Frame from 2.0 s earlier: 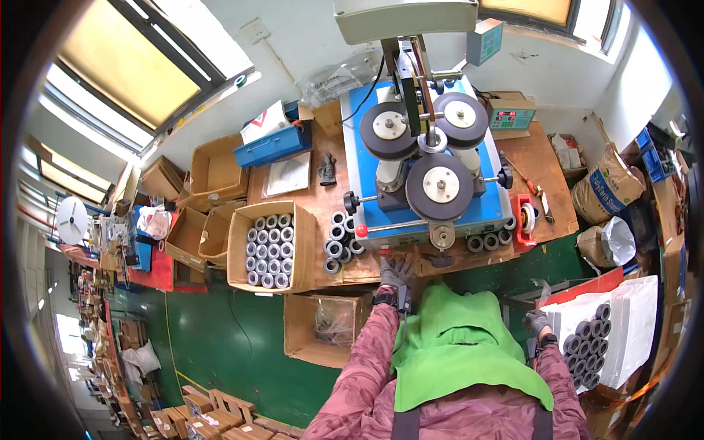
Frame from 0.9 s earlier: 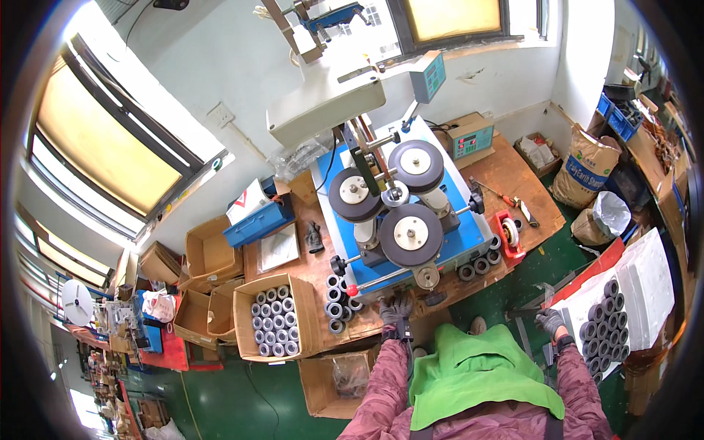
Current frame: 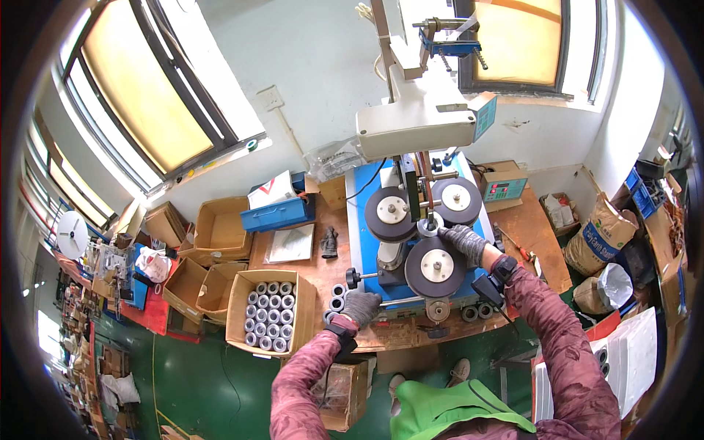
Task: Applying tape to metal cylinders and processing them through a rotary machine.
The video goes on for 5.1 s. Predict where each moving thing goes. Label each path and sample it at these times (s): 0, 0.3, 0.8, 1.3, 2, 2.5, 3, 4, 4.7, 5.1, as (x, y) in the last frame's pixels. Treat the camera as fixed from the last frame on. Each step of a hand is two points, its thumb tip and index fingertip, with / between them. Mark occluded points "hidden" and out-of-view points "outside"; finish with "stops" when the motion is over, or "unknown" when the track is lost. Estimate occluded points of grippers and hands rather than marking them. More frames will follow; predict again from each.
tape-wrapped metal ring: (430, 224) (430, 225) (427, 225) (431, 231) (450, 264) (399, 373) (341, 335) (341, 316) (359, 333) (359, 333)
dark gray metal ring: hidden hidden hidden hidden hidden hidden hidden (564, 391) (439, 252) (431, 226)
roller swing arm with red-knob lever: (398, 301) (399, 314) (415, 351) stops
long clear tape strip: hidden hidden hidden hidden hidden (444, 352) (466, 368) hidden hidden hidden
left hand: (379, 308)/(373, 306) (385, 336)/(382, 333) (421, 241)/(420, 230) (424, 224)/(427, 222) (454, 265)/(444, 255) (407, 367)/(408, 363) (353, 334)/(347, 331) (347, 330)/(345, 329) (323, 336)/(330, 330) (414, 258)/(420, 254)
right hand: (443, 237)/(438, 238) (437, 231)/(436, 241) (433, 228)/(428, 237) (425, 209)/(425, 206) (433, 240)/(434, 243) (492, 325)/(492, 333) (528, 377)/(522, 381) (553, 389)/(570, 385) (434, 261)/(440, 237) (430, 244)/(432, 213)

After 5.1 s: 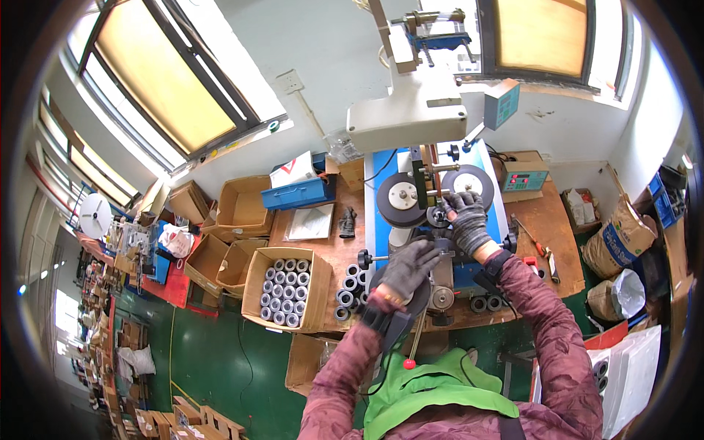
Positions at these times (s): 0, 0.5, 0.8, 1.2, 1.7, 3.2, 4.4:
roller swing arm with red-knob lever: (418, 334) (418, 334) (418, 334) (402, 314) (400, 288) stops
left hand: (419, 247)/(426, 243) (433, 227)/(436, 220) (347, 318)/(354, 319) (385, 319)/(389, 325) (381, 280)/(380, 280) (347, 274)/(341, 265) (434, 237)/(431, 231)
right hand: (438, 233)/(442, 202) (446, 232)/(436, 210) (458, 220)/(441, 208) (461, 220)/(447, 206) (473, 219)/(466, 200) (463, 131)/(467, 122) (465, 305)/(467, 298)

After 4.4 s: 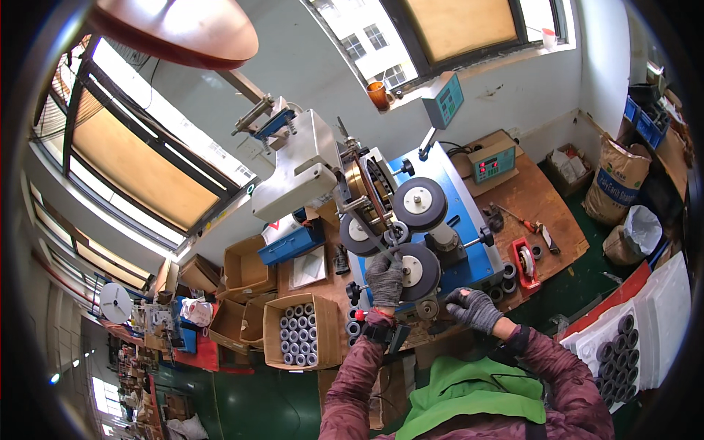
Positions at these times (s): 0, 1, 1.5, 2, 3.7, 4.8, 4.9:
left hand: (399, 255)/(396, 250) (392, 243)/(388, 236) (473, 314)/(475, 312) (490, 315)/(489, 311) outside outside outside
right hand: (450, 308)/(451, 301) (389, 218)/(390, 222) (393, 207)/(394, 200) (406, 205)/(405, 198) (410, 197)/(406, 190) (409, 187)/(403, 180) (400, 193)/(394, 187)

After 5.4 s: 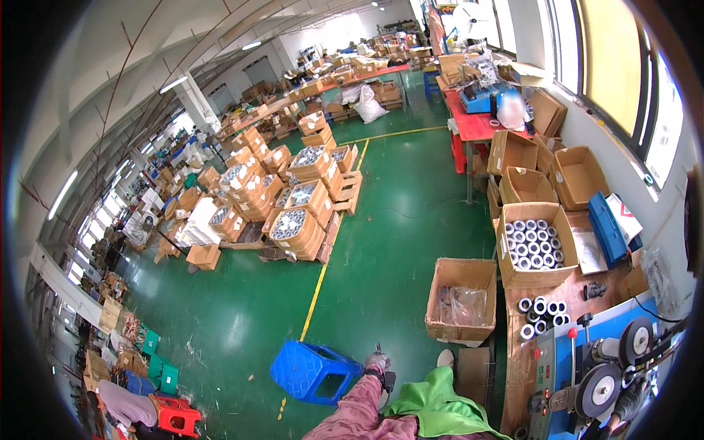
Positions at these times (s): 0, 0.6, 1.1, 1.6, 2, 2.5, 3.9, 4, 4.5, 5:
tape-wrapped metal ring: (527, 331) (527, 331) (527, 331) (527, 331) (529, 335) (516, 340) (477, 239) (482, 242) (401, 202) (451, 255)
small dark snips: (378, 349) (377, 351) (411, 325) (572, 367) (548, 349) (556, 328) hidden hidden (523, 272) (483, 253)
long clear tape strip: hidden hidden hidden hidden hidden hidden hidden hidden (444, 225) (466, 268)
left hand: (386, 354)/(386, 353) (384, 357)/(385, 357) (417, 337)/(420, 335) (522, 398)/(522, 406) (522, 343)/(529, 342) (518, 341)/(519, 339) (467, 242)/(475, 245) (479, 240)/(485, 248) (404, 207)/(402, 200) (449, 249)/(451, 255)

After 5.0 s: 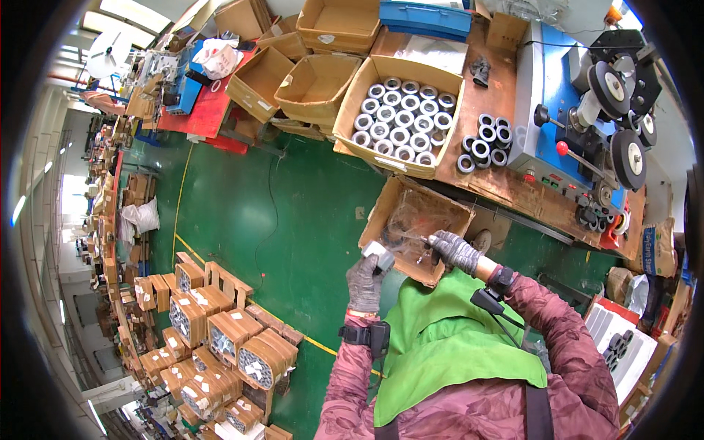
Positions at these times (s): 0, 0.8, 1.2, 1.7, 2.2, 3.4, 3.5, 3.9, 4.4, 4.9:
tape-wrapped metal ring: (378, 256) (391, 265) (378, 282) (390, 284) (400, 271) (564, 254) (568, 254) (580, 252) stops
small dark snips: (427, 240) (419, 243) (465, 238) (466, 221) (535, 230) (604, 216) stops
left hand: (370, 259)/(375, 252) (390, 268)/(389, 266) (373, 284)/(371, 281) (385, 286)/(382, 281) (389, 269)/(389, 268) (553, 257)/(545, 252) (556, 256)/(548, 251) (568, 255)/(560, 247) stops
right hand: (431, 239)/(431, 250) (414, 250)/(413, 262) (455, 255)/(455, 238) (457, 232)/(459, 227) (511, 244)/(511, 233) (604, 237)/(607, 238) (607, 240)/(609, 240) (600, 258)/(599, 257) (602, 250)/(597, 254) (574, 266)/(572, 264)

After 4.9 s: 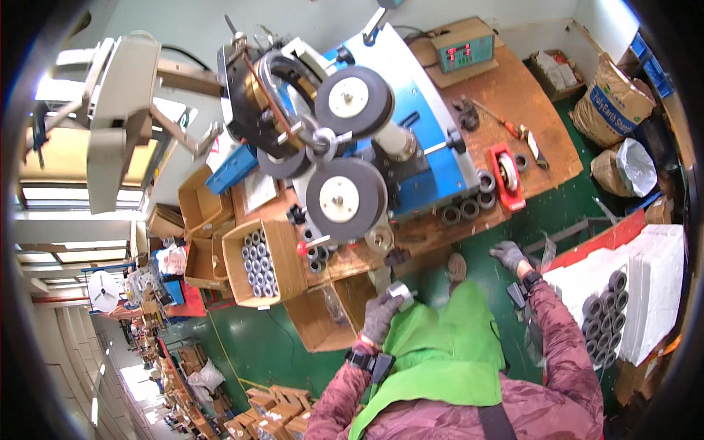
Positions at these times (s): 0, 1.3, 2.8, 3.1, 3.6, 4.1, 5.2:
tape-wrapped metal ring: (399, 295) (388, 323) (403, 299) (415, 295) (412, 300) (423, 291) (343, 282)
left hand: (400, 301)/(401, 290) (365, 342)/(369, 327) (409, 310)/(401, 299) (419, 306)/(410, 294) (418, 311)/(410, 297) (418, 303)/(419, 284) (351, 294)/(349, 282)
right hand: (490, 256)/(493, 250) (385, 317)/(380, 296) (519, 197)/(527, 191) (516, 211)/(527, 207) (517, 219)/(527, 206) (446, 286)/(439, 262) (420, 281)/(422, 275)

